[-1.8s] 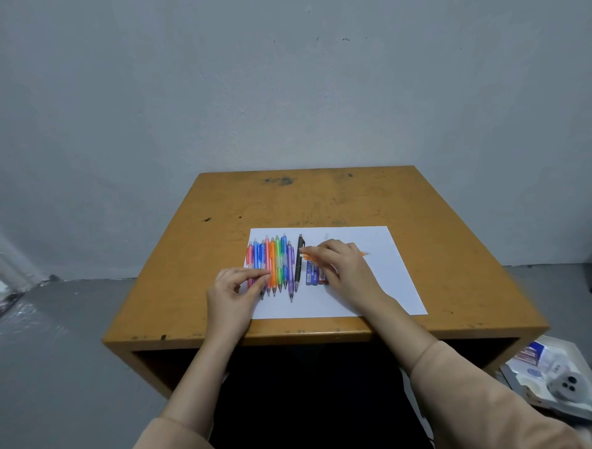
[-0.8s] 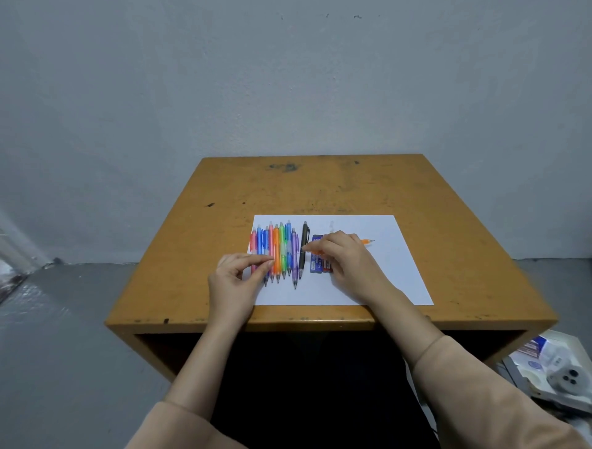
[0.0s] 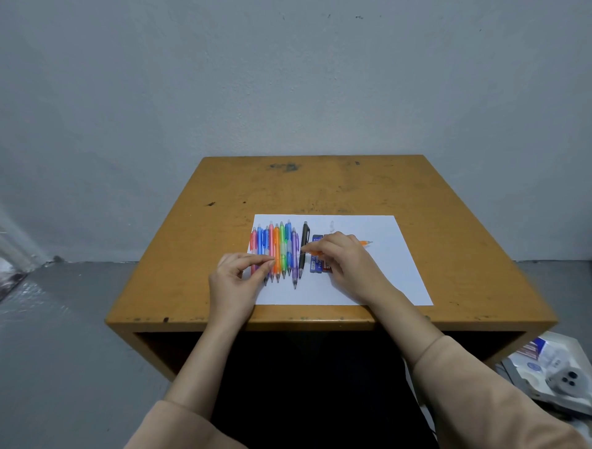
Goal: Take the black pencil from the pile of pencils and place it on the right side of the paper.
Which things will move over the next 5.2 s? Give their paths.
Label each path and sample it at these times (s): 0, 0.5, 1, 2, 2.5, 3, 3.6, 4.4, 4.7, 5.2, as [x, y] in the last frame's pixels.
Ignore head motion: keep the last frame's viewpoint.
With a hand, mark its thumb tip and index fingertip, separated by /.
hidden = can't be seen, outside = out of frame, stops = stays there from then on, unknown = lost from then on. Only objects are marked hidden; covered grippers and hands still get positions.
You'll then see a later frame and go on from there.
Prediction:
orange mechanical pencil: [338, 247] [338, 247] [337, 249] [336, 250] [332, 247] [337, 239] [344, 235] [331, 208] [319, 224] [280, 240]
left hand: [274, 263]/[269, 253] [271, 263]/[269, 253] [275, 265]/[271, 255] [277, 265]/[274, 255] [290, 249]/[288, 239] [317, 243]/[312, 224] [327, 244]/[323, 212] [324, 231]/[312, 202] [315, 241]/[310, 230] [279, 250]/[275, 239]
right hand: [327, 256]/[305, 247] [330, 255]/[306, 247] [327, 258]/[302, 250] [324, 259]/[300, 250] [323, 250]/[314, 241] [331, 241]/[323, 231] [339, 235]/[330, 220] [340, 195]/[341, 176] [334, 211]/[336, 193] [351, 216]/[350, 204]

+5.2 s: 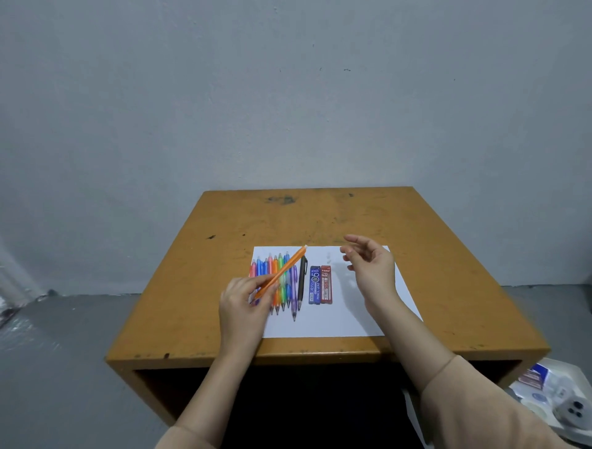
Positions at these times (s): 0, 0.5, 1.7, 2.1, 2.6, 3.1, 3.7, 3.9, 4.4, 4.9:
right hand: [346, 248]/[345, 237] [335, 255]/[333, 258] [320, 254]/[317, 257] [319, 253]/[314, 254] [316, 255]/[314, 255] [322, 257]/[315, 252] [328, 264]/[320, 257] [324, 265]/[317, 256] [341, 244]/[331, 236] [334, 253]/[325, 251]

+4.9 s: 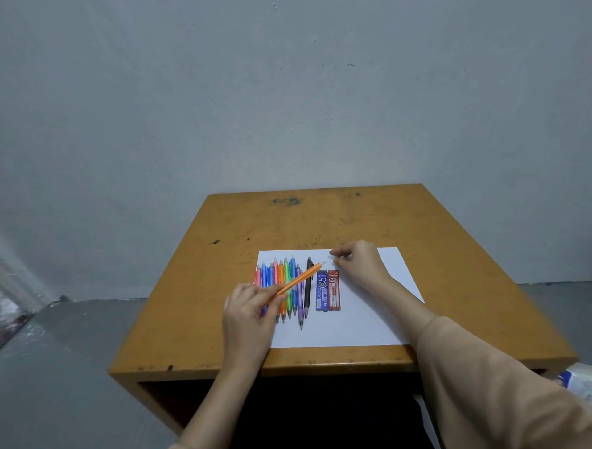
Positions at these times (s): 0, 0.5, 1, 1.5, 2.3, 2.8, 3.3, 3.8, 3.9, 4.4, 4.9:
orange mechanical pencil: [295, 281] [297, 282] [298, 282] [296, 281] [299, 281] [315, 281] [349, 273] [373, 278] stops
left hand: [283, 299]/[278, 284] [284, 299]/[278, 285] [284, 300]/[279, 285] [284, 300]/[278, 285] [285, 301]/[279, 287] [299, 294]/[292, 284] [338, 287]/[327, 279] [298, 277]/[347, 302] stops
right hand: [341, 256]/[332, 254] [334, 251]/[331, 244] [333, 260]/[329, 253] [333, 260]/[328, 252] [332, 261]/[325, 254] [346, 262]/[337, 260] [363, 247]/[351, 251] [402, 246]/[390, 274] [402, 247]/[391, 273] [396, 245]/[389, 271] [398, 251]/[391, 275]

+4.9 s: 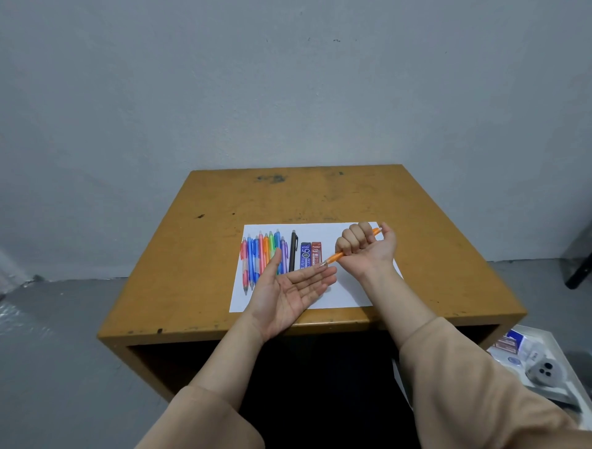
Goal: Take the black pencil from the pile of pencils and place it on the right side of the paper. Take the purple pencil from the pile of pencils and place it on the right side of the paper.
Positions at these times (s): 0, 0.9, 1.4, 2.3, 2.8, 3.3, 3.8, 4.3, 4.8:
orange mechanical pencil: [352, 247] [349, 242] [343, 226] [356, 234] [365, 238] stops
left hand: [283, 245]/[328, 270] [299, 255]/[323, 266] [317, 251]/[318, 247] [239, 260]/[233, 250] [236, 261]/[222, 250] stops
right hand: [376, 222]/[369, 243] [377, 211]/[365, 236] [371, 184]/[348, 201] [351, 206]/[356, 200] [358, 217]/[359, 215] [359, 216]/[361, 213] [298, 230]/[300, 225] [284, 241]/[292, 227] [283, 239]/[291, 229]

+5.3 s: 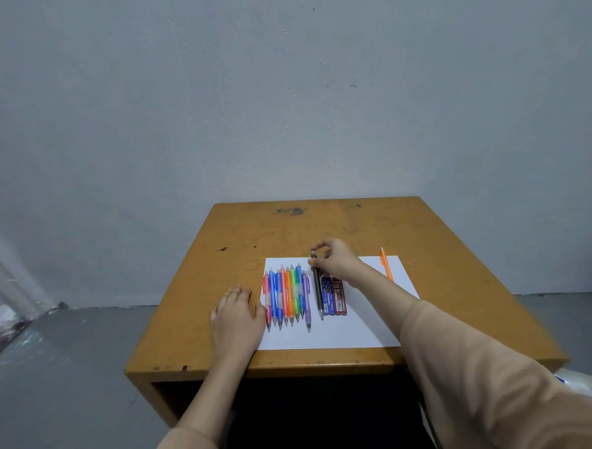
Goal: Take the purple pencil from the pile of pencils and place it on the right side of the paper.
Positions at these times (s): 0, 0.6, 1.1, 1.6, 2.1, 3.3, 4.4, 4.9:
black mechanical pencil: [317, 285] [335, 279] [336, 299] [330, 300] [325, 299] [314, 293] [315, 297] [319, 298]
small translucent gray pencil cap: hidden hidden [355, 268] hidden hidden hidden [345, 293] [345, 293]
small white pencil eraser: hidden hidden hidden hidden [346, 284] [333, 270] [334, 272] [338, 275]
left hand: [261, 295]/[246, 281] [292, 291]/[288, 280] [312, 309]/[308, 292] [296, 307]/[295, 291] [294, 307]/[296, 293] [288, 304]/[285, 291] stops
right hand: [308, 259]/[312, 251] [333, 247]/[340, 231] [351, 271]/[355, 263] [347, 284]/[344, 279] [361, 272]/[359, 273] [337, 287]/[341, 282] [344, 280]/[342, 270] [342, 270]/[339, 270]

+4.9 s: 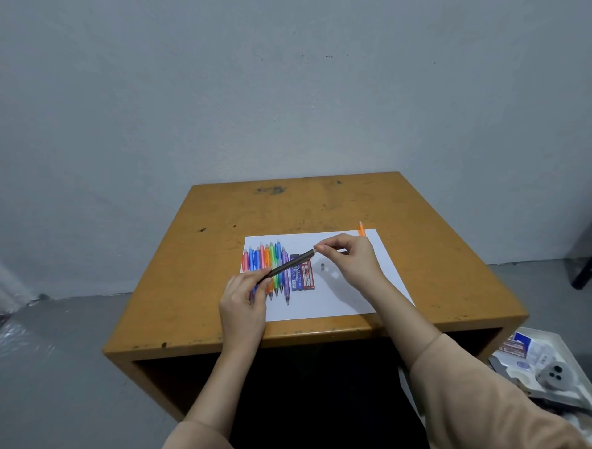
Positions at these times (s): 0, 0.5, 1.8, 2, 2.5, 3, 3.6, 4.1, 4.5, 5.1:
black mechanical pencil: [286, 266] [282, 265] [279, 261] [282, 261] [330, 258] [338, 278] stops
small white pencil eraser: [315, 249] [328, 267] hidden hidden hidden [327, 270] [327, 270] [327, 270] hidden hidden
left hand: [267, 280]/[266, 266] [266, 280]/[263, 266] [269, 279]/[265, 264] [275, 280]/[270, 265] [252, 277]/[249, 269] [221, 279]/[216, 269] stops
right hand: [318, 243]/[316, 244] [332, 258]/[329, 262] [298, 244]/[304, 233] [301, 241]/[305, 230] [333, 233]/[332, 223] [336, 254]/[331, 250] [335, 256]/[331, 253] [331, 250]/[327, 244] [303, 268]/[300, 244] [295, 281]/[305, 256]

